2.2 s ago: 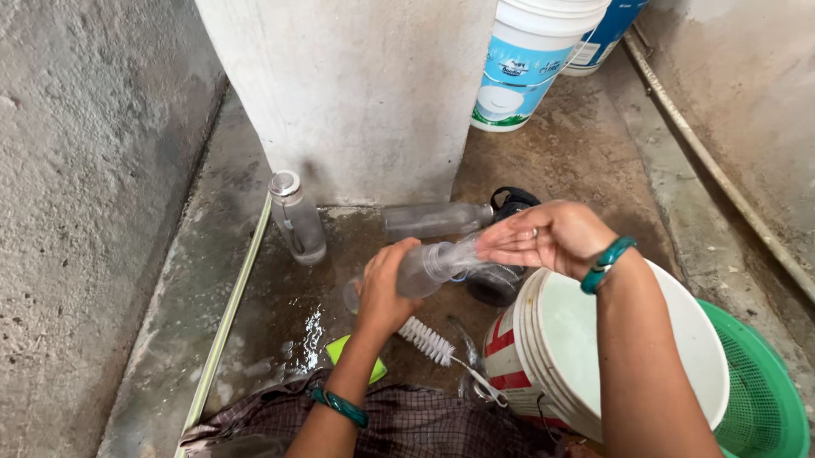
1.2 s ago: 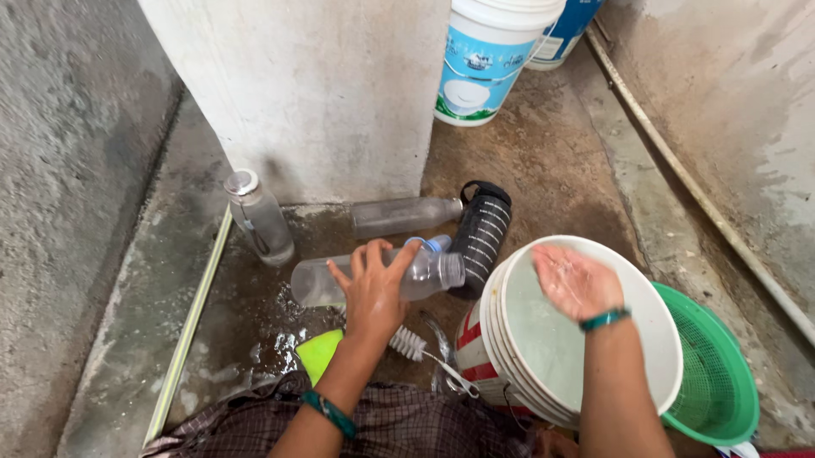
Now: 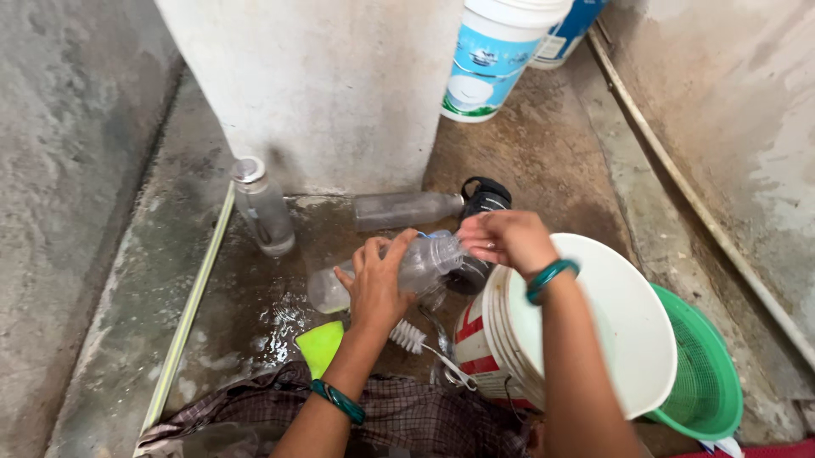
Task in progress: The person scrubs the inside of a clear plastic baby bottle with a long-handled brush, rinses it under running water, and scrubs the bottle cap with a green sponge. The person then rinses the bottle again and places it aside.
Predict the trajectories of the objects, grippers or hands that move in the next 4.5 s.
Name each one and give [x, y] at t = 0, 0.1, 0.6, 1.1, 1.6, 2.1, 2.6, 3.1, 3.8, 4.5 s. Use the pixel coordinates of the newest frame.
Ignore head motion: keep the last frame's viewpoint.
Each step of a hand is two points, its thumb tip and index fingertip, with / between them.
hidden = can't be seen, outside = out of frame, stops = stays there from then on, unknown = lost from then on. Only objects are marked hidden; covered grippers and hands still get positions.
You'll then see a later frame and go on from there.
clear plastic bottle: [388, 271] [389, 268] [433, 223] [393, 244] [342, 253] [367, 225] [547, 217] [595, 212] [348, 218] [384, 252]
left hand: [407, 300]/[410, 234] [408, 297]/[404, 228] [285, 224]/[241, 216] [294, 242]/[299, 251] [295, 234]/[312, 231] [246, 187]/[264, 184] [588, 246]/[530, 138] [666, 249]/[604, 132] [351, 218]/[369, 220] [388, 233]/[402, 244]
right hand: [477, 221]/[466, 221] [443, 234]/[451, 213] [466, 194]/[495, 197] [464, 198]/[467, 199] [468, 240]/[470, 241] [487, 233]/[479, 241] [557, 286]/[544, 265] [585, 280]/[574, 265] [523, 235]/[513, 235] [508, 221]/[483, 235]

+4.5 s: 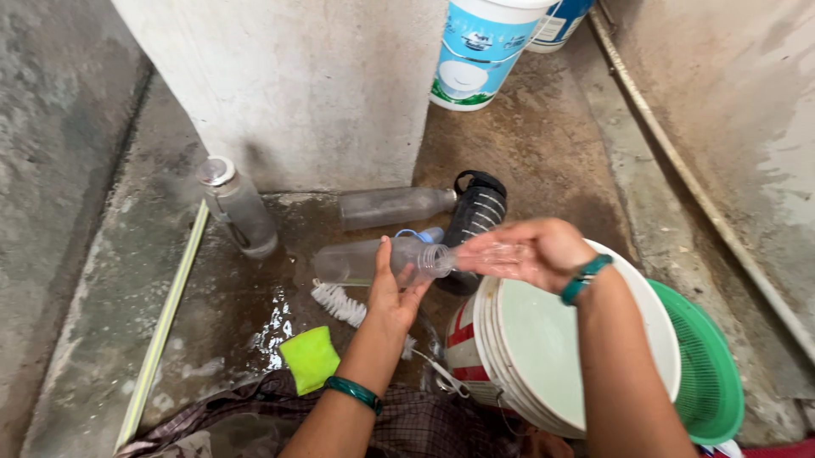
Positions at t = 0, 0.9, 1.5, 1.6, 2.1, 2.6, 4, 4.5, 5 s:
clear plastic bottle: [379, 261] [382, 263] [420, 248] [419, 241] [426, 239] [435, 223] [609, 332] stops
green sponge: [309, 358] [309, 358] [309, 358] [309, 358] [309, 358] [309, 358] [309, 358] [324, 347] [322, 339]
clear bottle cap with grey strap: [443, 397] [443, 397] [443, 397] [443, 397] [443, 397] [443, 397] [443, 397] [444, 351] [448, 352]
white bottle brush: [353, 312] [353, 312] [353, 312] [353, 312] [353, 312] [353, 312] [353, 312] [353, 312] [395, 301]
left hand: [384, 241]/[399, 250] [386, 241]/[402, 250] [354, 262]/[385, 277] [295, 280]/[334, 285] [273, 274]/[303, 278] [312, 234]/[334, 225] [331, 281]/[327, 279] [333, 361]/[299, 341] [331, 332]/[327, 334]
right hand: [515, 231]/[488, 245] [504, 232]/[480, 247] [450, 218]/[480, 223] [481, 202]/[511, 209] [489, 148]/[509, 155] [568, 183]/[553, 191] [425, 281]/[429, 282] [440, 371]/[438, 365] [445, 374]/[447, 372]

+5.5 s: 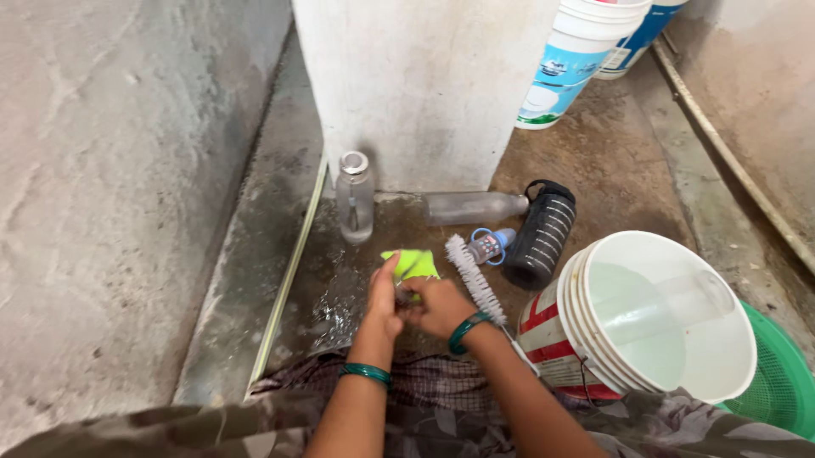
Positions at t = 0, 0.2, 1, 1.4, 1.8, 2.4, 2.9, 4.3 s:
green sponge: [410, 268] [408, 278] [525, 271] [437, 261] [438, 284] [446, 287] [434, 268] [432, 280]
clear bottle cap with grey strap: [407, 296] [396, 299] hidden hidden hidden hidden [419, 263] [431, 261]
left hand: [396, 260]/[399, 263] [402, 268]/[402, 261] [395, 245]/[398, 264] [407, 253]/[425, 263] [409, 241]/[418, 250] [420, 244]/[428, 250] [405, 242]/[419, 259] [418, 237]/[426, 246]
right hand: [408, 314]/[407, 288] [428, 278]/[436, 253] [532, 251]/[520, 260] [441, 272]/[445, 270] [439, 269]/[429, 263] [448, 267]/[436, 262] [434, 283]/[424, 275] [436, 280]/[430, 271]

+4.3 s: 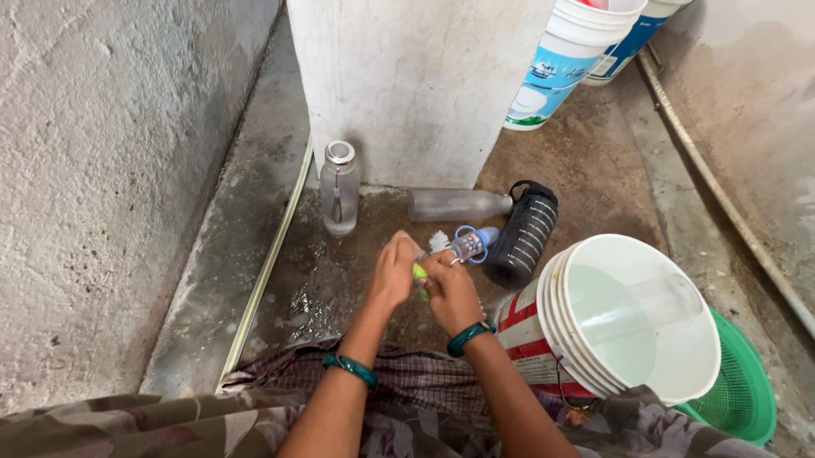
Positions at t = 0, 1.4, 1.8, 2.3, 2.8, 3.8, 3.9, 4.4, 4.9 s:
green sponge: [420, 276] [446, 268] [454, 290] [469, 276] [491, 255] [453, 259] [448, 261] [443, 276] [436, 262]
clear bottle cap with grey strap: [419, 257] [450, 236] [455, 246] [433, 237] [422, 235] [438, 240] [437, 239] [433, 241] [429, 235]
left hand: [406, 233]/[414, 242] [442, 228]/[447, 232] [453, 249]/[461, 232] [422, 236]/[434, 216] [403, 223]/[430, 214] [436, 223]/[445, 238] [428, 223]/[440, 242] [412, 231]/[422, 235] [409, 220]/[415, 228]
right hand: [423, 276]/[417, 267] [455, 251]/[450, 252] [458, 256]/[448, 251] [485, 248]/[465, 245] [491, 225]/[482, 226] [446, 254]/[447, 240] [442, 256]/[444, 240] [441, 252]/[426, 247] [433, 258]/[426, 248]

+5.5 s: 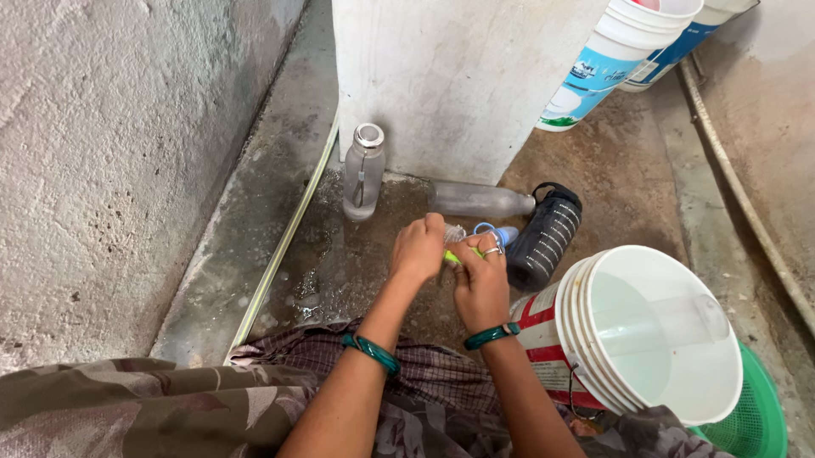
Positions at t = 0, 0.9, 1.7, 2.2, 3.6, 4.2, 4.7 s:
green sponge: [458, 257] [467, 266] [499, 240] [474, 268] [480, 274] [478, 256] [482, 277]
clear bottle cap with grey strap: [453, 237] [464, 220] [476, 224] [467, 225] [474, 219] [470, 220] [479, 225]
left hand: [434, 209]/[438, 231] [444, 206]/[453, 218] [446, 189]/[484, 218] [446, 214]/[463, 219] [455, 205]/[476, 211] [447, 203]/[473, 210] [462, 219]/[479, 215]
right hand: [456, 259]/[450, 246] [463, 243]/[455, 237] [497, 246]/[493, 226] [485, 239]/[467, 241] [483, 246]/[473, 244] [476, 247]/[469, 231] [486, 244]/[470, 239]

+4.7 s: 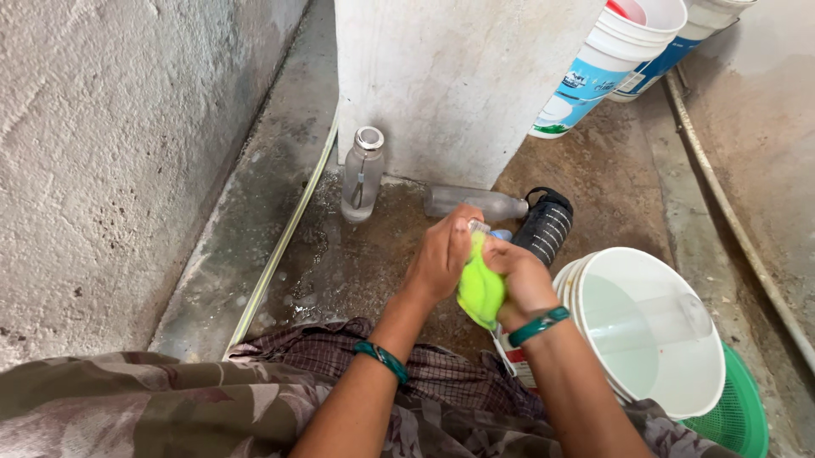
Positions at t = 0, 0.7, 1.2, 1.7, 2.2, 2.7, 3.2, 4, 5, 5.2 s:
green sponge: [479, 280] [483, 275] [462, 274] [458, 247] [452, 268] [429, 235] [435, 267] [450, 266] [474, 225] [475, 217]
clear bottle cap with grey strap: [478, 229] [469, 221] [454, 223] [432, 215] [436, 217] [420, 232] [418, 214] [429, 223] [453, 223] [452, 221]
left hand: [462, 223]/[477, 220] [450, 218]/[463, 214] [441, 215]/[448, 215] [403, 184]/[427, 218] [414, 204]/[433, 211] [402, 206]/[431, 218] [393, 203]/[413, 211] [415, 216]/[422, 208] [461, 235]/[457, 229] [461, 230]/[460, 223]
right hand: [483, 248]/[467, 243] [485, 228]/[466, 238] [463, 229]/[453, 236] [443, 240]/[446, 225] [457, 232]/[442, 228] [427, 245]/[428, 232] [431, 239]/[417, 226] [465, 235]/[440, 235] [483, 228]/[481, 219] [479, 231]/[474, 205]

